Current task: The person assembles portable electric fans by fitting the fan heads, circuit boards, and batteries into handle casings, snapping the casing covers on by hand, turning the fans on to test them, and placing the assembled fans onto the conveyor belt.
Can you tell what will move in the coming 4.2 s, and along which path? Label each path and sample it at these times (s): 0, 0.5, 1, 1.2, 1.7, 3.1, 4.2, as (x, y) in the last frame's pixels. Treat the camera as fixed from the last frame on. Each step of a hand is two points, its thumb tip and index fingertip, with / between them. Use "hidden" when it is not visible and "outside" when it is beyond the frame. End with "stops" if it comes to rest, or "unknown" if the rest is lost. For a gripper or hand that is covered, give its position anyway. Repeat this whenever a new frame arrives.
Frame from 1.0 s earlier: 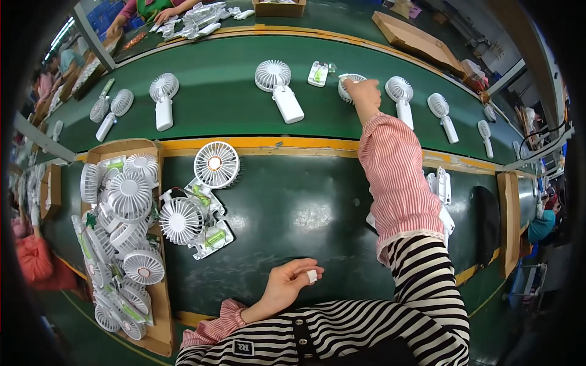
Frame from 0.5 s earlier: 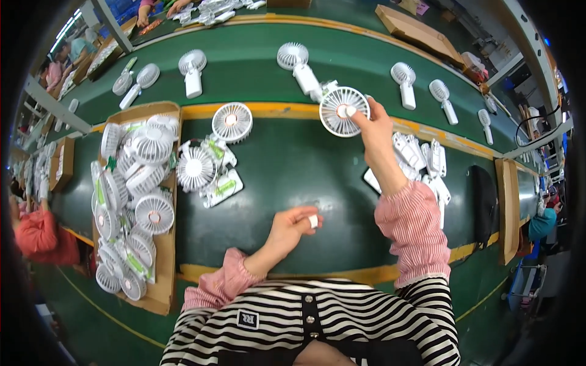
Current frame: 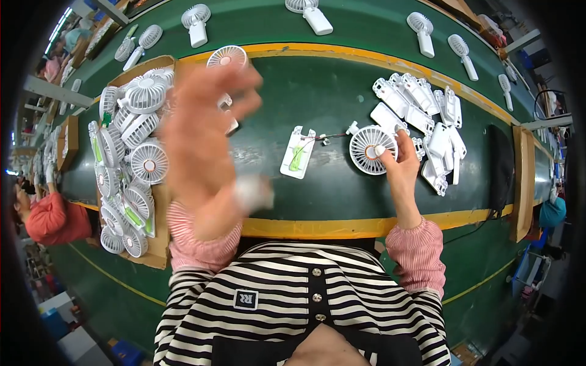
round white fan head: (373, 150) (366, 162) (364, 147) (358, 155) (396, 136) (317, 126) (326, 133)
white handle casing with green battery: (298, 153) (298, 153) (298, 153) (298, 153) (316, 176) (318, 175) (296, 186)
small green circuit board: (324, 139) (324, 139) (324, 139) (324, 139) (345, 164) (341, 177) (297, 158)
right hand: (381, 148)/(398, 130) (371, 167)/(384, 147) (374, 149)/(386, 132) (368, 161)/(381, 140) (411, 124)/(412, 112) (336, 119)/(341, 105) (322, 178)/(322, 163)

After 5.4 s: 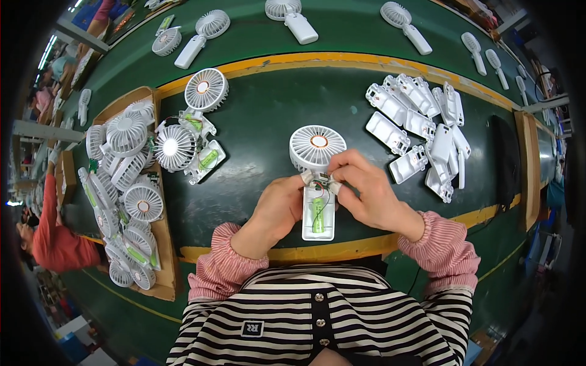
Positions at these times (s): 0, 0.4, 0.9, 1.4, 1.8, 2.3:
left hand: (305, 173)/(325, 175) (304, 171)/(325, 176) (308, 173)/(324, 176) (310, 176)/(324, 180) (312, 180)/(325, 183) (316, 195)/(324, 191)
right hand: (345, 185)/(339, 179) (341, 189)/(336, 182) (340, 188)/(337, 184) (344, 191)/(337, 186) (341, 199)/(337, 191) (337, 204)/(334, 194)

